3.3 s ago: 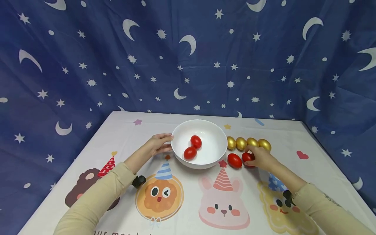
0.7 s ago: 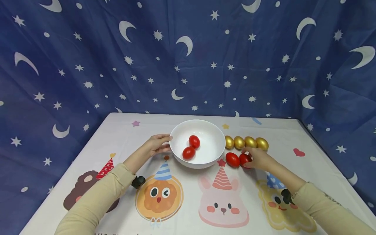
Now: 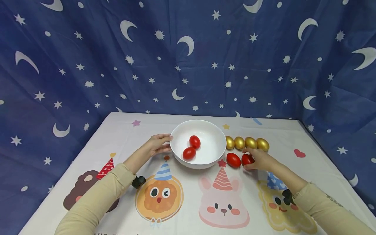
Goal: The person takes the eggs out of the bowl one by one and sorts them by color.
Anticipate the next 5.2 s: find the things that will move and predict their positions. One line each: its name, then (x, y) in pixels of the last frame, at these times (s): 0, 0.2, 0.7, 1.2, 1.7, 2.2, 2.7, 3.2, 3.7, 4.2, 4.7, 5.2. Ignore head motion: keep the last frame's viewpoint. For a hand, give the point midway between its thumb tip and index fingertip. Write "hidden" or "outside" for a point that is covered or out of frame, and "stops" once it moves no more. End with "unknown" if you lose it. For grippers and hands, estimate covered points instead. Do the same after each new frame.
right hand: (243, 161) (243, 160) (241, 152) (224, 141) (210, 140) (197, 135) (188, 133) (188, 135) (189, 142) (193, 142) (194, 136) (192, 137)

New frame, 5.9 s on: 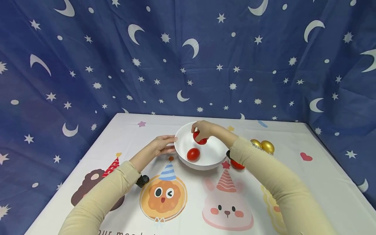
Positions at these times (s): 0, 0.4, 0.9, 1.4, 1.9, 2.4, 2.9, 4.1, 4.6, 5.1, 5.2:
red egg: (200, 138) (200, 142) (198, 145) (202, 145) (208, 148) (215, 150) (221, 153) (254, 156) (265, 156) (269, 158) (269, 159)
right hand: (194, 137) (195, 140) (194, 145) (197, 146) (203, 147) (210, 151) (217, 153) (249, 156) (258, 157) (264, 158) (264, 159)

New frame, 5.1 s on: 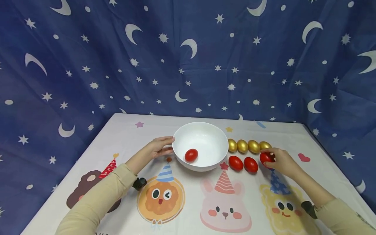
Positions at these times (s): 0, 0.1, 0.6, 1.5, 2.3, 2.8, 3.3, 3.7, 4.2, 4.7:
red egg: (267, 159) (267, 160) (265, 164) (262, 163) (263, 166) (263, 166) (263, 166) (263, 166) (263, 166) hidden
right hand: (262, 159) (262, 160) (259, 163) (256, 163) (255, 163) (247, 155) (234, 152) (224, 153) (209, 155) (202, 153)

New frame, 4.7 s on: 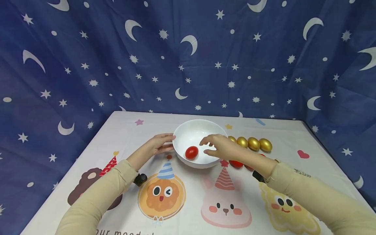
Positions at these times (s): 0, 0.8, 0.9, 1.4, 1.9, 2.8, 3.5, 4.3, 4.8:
red egg: (192, 153) (192, 153) (192, 153) (192, 153) (192, 153) (192, 153) (192, 148) (198, 140) (202, 139)
right hand: (202, 149) (197, 147) (195, 148) (187, 149) (186, 151) (189, 157) (188, 151) (194, 143) (198, 140)

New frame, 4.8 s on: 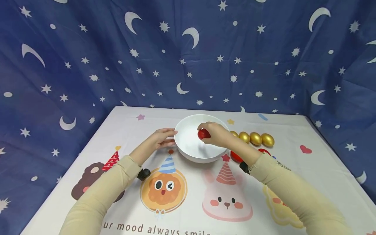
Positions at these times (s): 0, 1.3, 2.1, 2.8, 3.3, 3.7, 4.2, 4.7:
red egg: (204, 134) (229, 146) (259, 147) (277, 146) (281, 146) (280, 151) (278, 156) (277, 156)
right hand: (200, 136) (224, 147) (254, 147) (272, 146) (275, 146) (275, 150) stops

